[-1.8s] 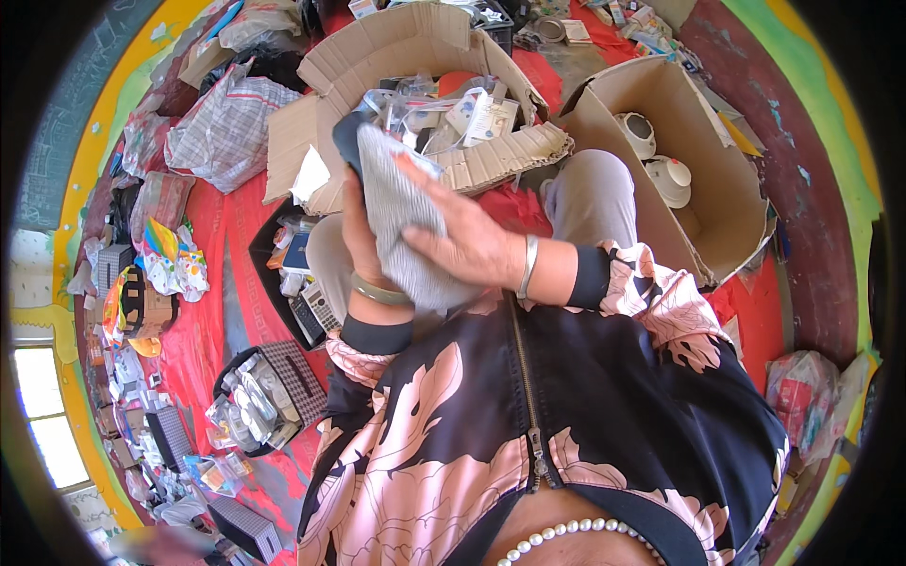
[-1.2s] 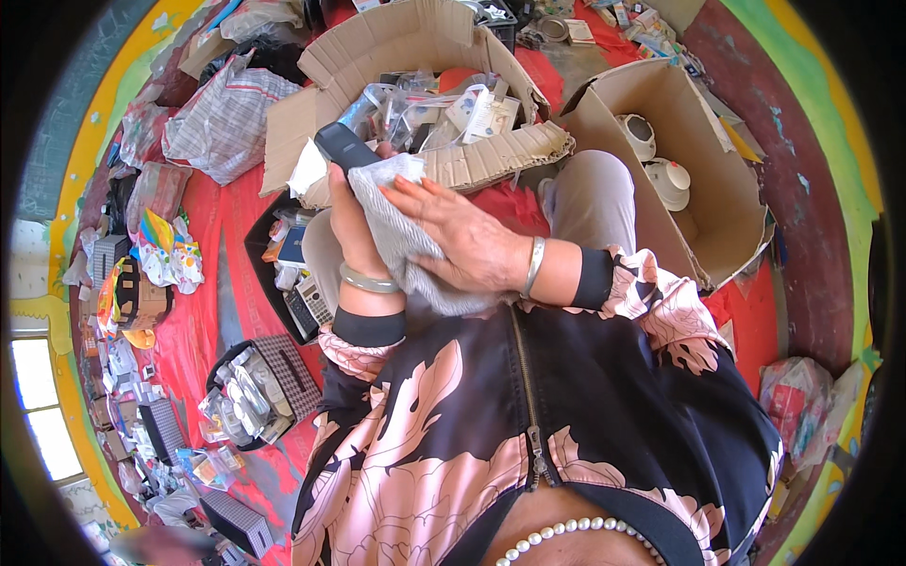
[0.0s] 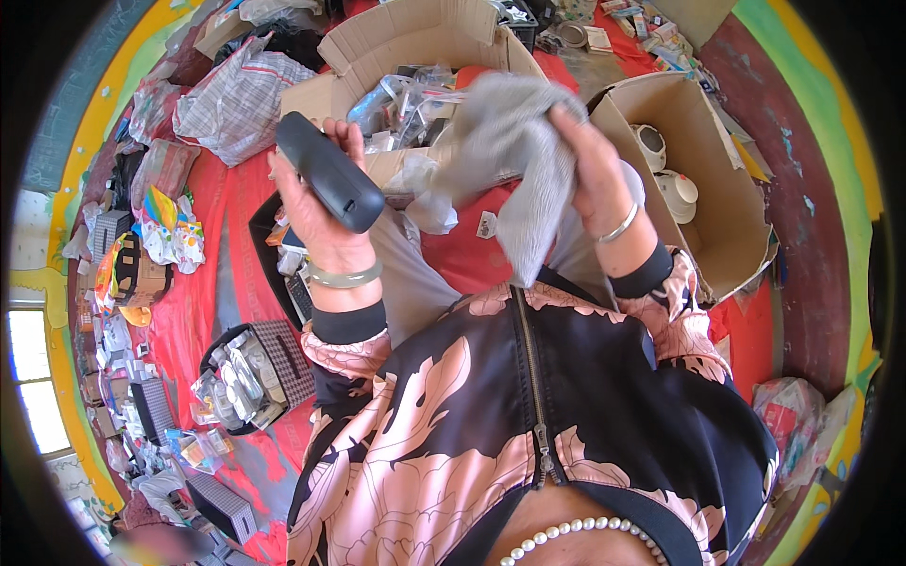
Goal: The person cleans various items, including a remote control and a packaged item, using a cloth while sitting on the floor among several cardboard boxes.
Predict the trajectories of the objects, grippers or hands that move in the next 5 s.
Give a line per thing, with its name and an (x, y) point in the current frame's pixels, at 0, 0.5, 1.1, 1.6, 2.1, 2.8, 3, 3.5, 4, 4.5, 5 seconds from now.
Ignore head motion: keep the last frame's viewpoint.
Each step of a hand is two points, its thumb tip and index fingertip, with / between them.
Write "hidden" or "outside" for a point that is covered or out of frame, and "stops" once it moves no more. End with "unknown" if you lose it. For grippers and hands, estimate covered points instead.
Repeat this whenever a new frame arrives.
grey cleaning cloth: (517, 156) (456, 154) (494, 165) (467, 90) (507, 123) (428, 109) (418, 128) (493, 181) (541, 232) (542, 233) (514, 247)
long rounded black remote with blue button: (328, 173) (407, 159) (426, 177) (463, 218) (441, 201) (439, 201) (425, 221) (318, 225) (301, 289) (350, 257) (327, 244)
left hand: (279, 157)/(307, 128) (378, 144)/(407, 109) (389, 149)/(422, 127) (419, 157)/(478, 176) (404, 161)/(463, 163) (394, 157)/(434, 152) (376, 158)/(410, 143) (271, 202)/(325, 184) (291, 280)/(294, 277) (341, 255)/(338, 249) (282, 227)/(282, 241)
right hand: (551, 112)/(522, 116) (441, 181)/(454, 158) (487, 143)/(493, 140) (484, 117)/(473, 104) (532, 74)/(505, 84) (454, 120)/(437, 105) (430, 193)/(409, 155) (517, 130)/(506, 125) (544, 180)/(533, 188) (541, 193)/(534, 202) (515, 241)/(525, 248)

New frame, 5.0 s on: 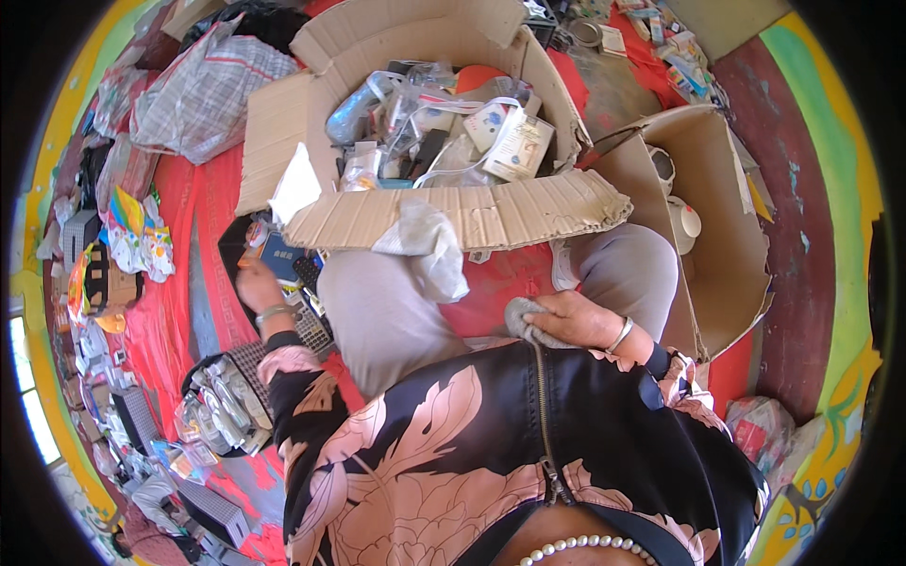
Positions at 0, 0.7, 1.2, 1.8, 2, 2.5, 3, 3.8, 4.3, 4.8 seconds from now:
grey cleaning cloth: (527, 320) (544, 296) (535, 303) (641, 246) (567, 298) (613, 241) (546, 248) (561, 346) (565, 268) (598, 260)
black remote with silver ring pad: (429, 147) (433, 143) (420, 114) (460, 252) (488, 256) (565, 347) (517, 339) (441, 316) (542, 357) (561, 321)
left hand: (256, 258)/(258, 271) (436, 170)/(413, 163) (414, 130)/(412, 131) (403, 216)/(471, 197) (438, 251)/(489, 235) (529, 313)/(551, 320) (459, 284)/(506, 279) (377, 266)/(448, 266) (514, 306)/(541, 305) (504, 300)/(532, 260)
right hand: (529, 317)/(536, 318) (548, 312)/(550, 303) (544, 312)/(547, 308) (702, 220)/(657, 194) (571, 352)/(576, 306) (625, 212)/(642, 193) (526, 266)/(548, 234) (556, 308)/(541, 285) (575, 245)/(560, 205) (649, 197)/(595, 177)

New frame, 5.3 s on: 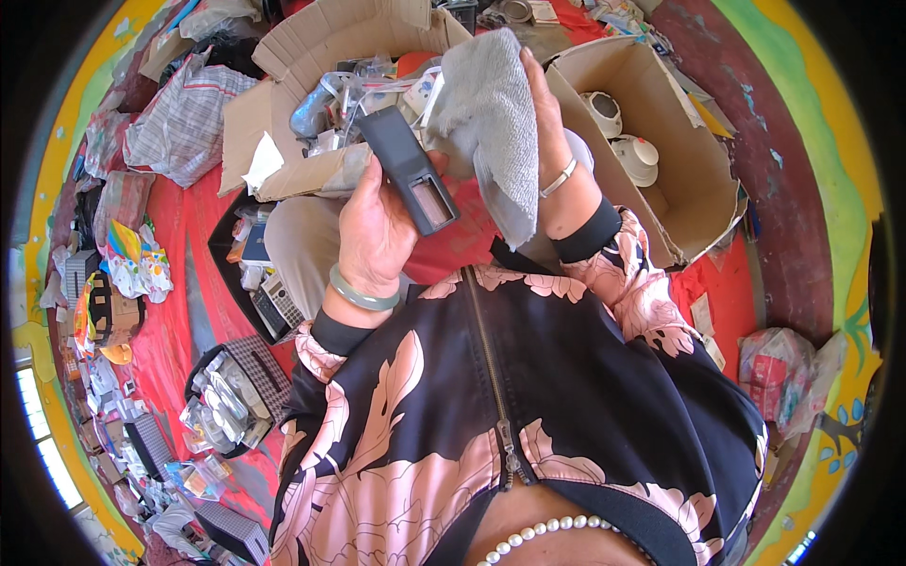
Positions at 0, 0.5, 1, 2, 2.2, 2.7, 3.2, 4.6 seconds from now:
grey cleaning cloth: (493, 127) (360, 137) (376, 188) (507, 83) (383, 90) (461, 118) (355, 159) (450, 209)
black remote with silver ring pad: (406, 170) (393, 202) (339, 146) (375, 178) (400, 186) (389, 179) (325, 131) (317, 160)
left hand: (370, 155)/(414, 143) (358, 162)/(387, 141) (311, 157)/(369, 138) (326, 163)/(397, 161) (350, 156)/(415, 164) (349, 157)/(410, 165) (310, 159)/(338, 133) (268, 161)/(315, 129)
right hand: (525, 54)/(471, 59) (373, 162)/(360, 120) (393, 252)/(359, 237) (533, 30)/(508, 25) (425, 107)/(403, 82) (490, 43)/(464, 53) (373, 200)/(342, 181) (435, 153)/(414, 158)

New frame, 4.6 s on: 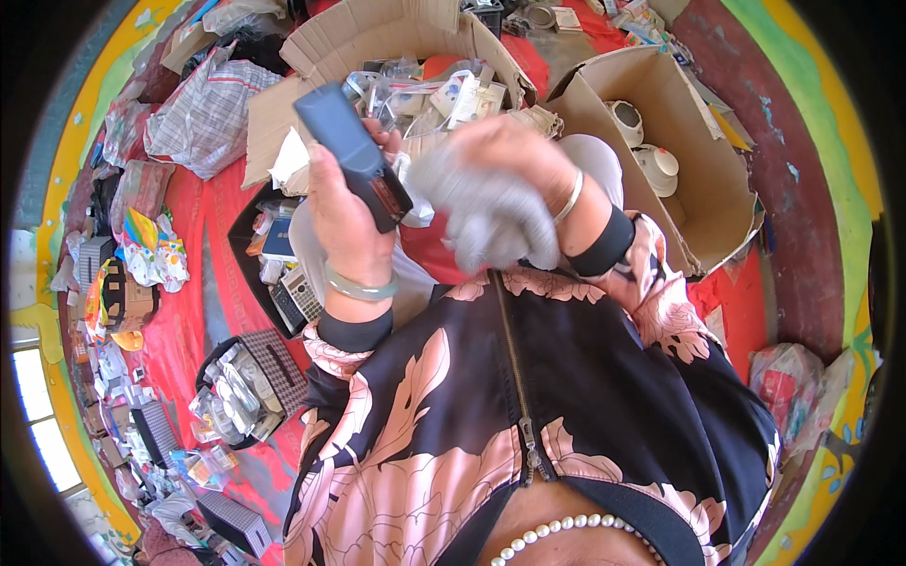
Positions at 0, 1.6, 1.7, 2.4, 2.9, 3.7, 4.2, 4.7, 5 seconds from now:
grey cleaning cloth: (484, 212) (521, 223) (520, 216) (475, 244) (494, 266) (447, 209) (511, 127) (491, 198) (494, 216)
black remote with silver ring pad: (354, 156) (228, 156) (246, 147) (358, 137) (365, 140) (445, 245) (407, 161) (456, 150) (444, 177)
left hand: (304, 154)/(352, 125) (161, 226)/(237, 91) (166, 215)/(247, 86) (310, 135)/(358, 98) (313, 136)/(365, 105) (446, 180)/(452, 160) (386, 147)/(394, 127) (404, 144)/(420, 125) (450, 163)/(446, 137)
right hand: (472, 156)/(451, 160) (505, 122)/(483, 126) (506, 118)/(484, 120) (449, 189)/(426, 175) (444, 198)/(428, 195) (417, 141)/(393, 115) (534, 80)/(494, 81) (466, 121)/(448, 132) (460, 129)/(448, 152)

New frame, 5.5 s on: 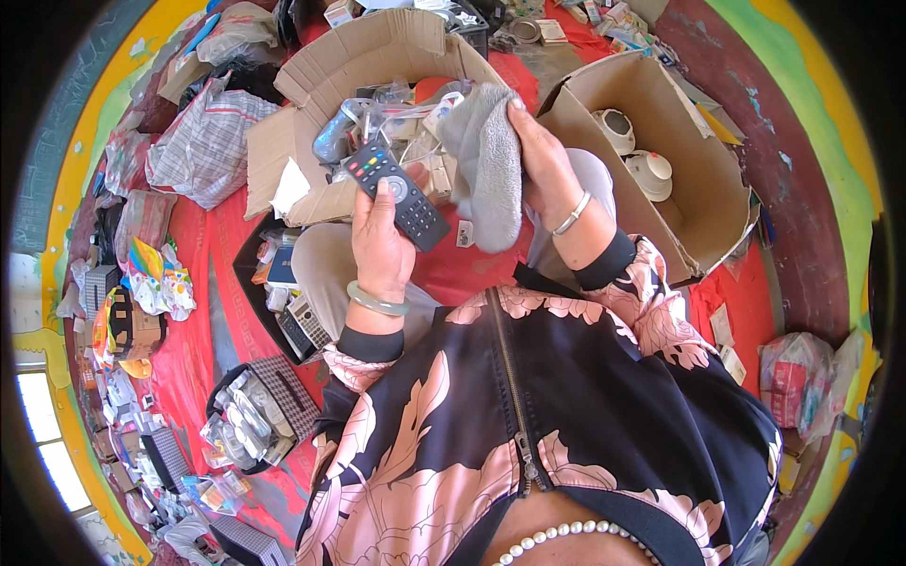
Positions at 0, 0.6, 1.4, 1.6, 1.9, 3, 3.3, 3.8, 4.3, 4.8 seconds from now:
grey cleaning cloth: (486, 158) (490, 239) (409, 204) (428, 260) (487, 222) (479, 248) (473, 236) (478, 228) (482, 233) (520, 215)
black remote with silver ring pad: (398, 197) (442, 236) (360, 188) (269, 225) (239, 303) hidden hidden hidden hidden hidden
flat white stockings package: (467, 123) (467, 123) (467, 123) (467, 123) (467, 123) (467, 123) (467, 123) (462, 143) (447, 93) (408, 82)
left hand: (386, 183)/(396, 162) (434, 202)/(456, 204) (330, 195)/(361, 166) (218, 244)/(242, 204) (218, 301)/(228, 288) (225, 153)/(227, 157) (443, 116)/(444, 125) (459, 147)/(442, 142) (431, 100)/(432, 99) (393, 110)/(394, 100)
right hand: (510, 106)/(481, 118) (454, 153)/(466, 169) (403, 211)/(402, 191) (424, 220)/(414, 227) (489, 177)/(477, 182) (483, 254)/(468, 243) (482, 241)/(476, 237) (487, 236)/(484, 233) (484, 231)/(479, 230) (524, 184)/(498, 180)

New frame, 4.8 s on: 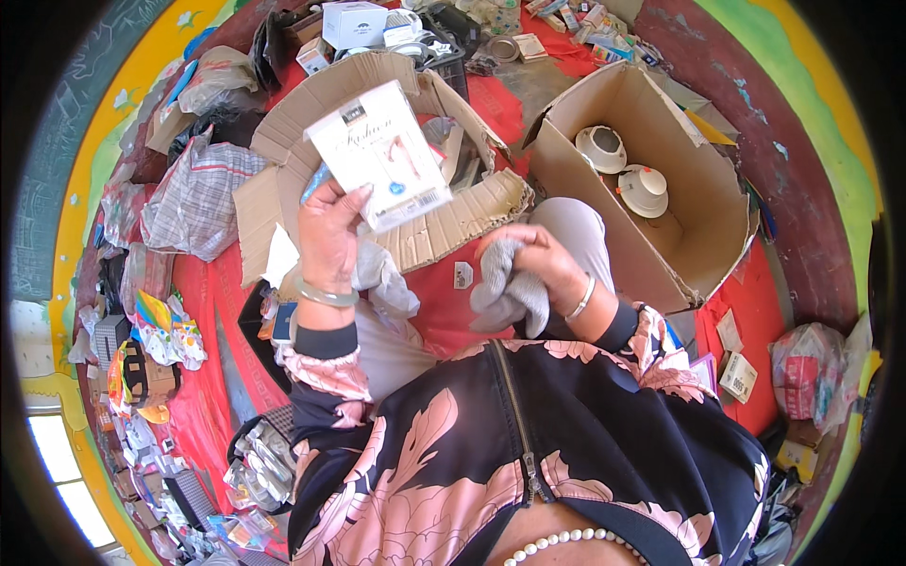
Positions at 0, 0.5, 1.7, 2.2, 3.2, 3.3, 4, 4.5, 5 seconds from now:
grey cleaning cloth: (507, 290) (497, 299) (506, 307) (485, 320) (479, 319) (471, 326) (455, 334) (495, 305) (570, 324)
flat white stockings package: (378, 156) (381, 227) (391, 240) (393, 237) (410, 222) (404, 224) (227, 294) (279, 402) (524, 223)
left hand: (366, 191)/(365, 178) (369, 266)/(363, 250) (385, 279)/(388, 258) (405, 284)/(401, 261) (408, 284)/(413, 270) (403, 288)/(409, 274) (262, 325)/(277, 324) (295, 416)/(300, 415) (477, 297)/(483, 288)
right hand: (508, 257)/(482, 256) (462, 265)/(449, 253) (473, 255)/(464, 255) (464, 266)/(452, 275) (467, 258)/(457, 267) (458, 262)/(449, 272) (427, 276)/(416, 281) (482, 251)/(469, 258) (572, 287)/(568, 284)

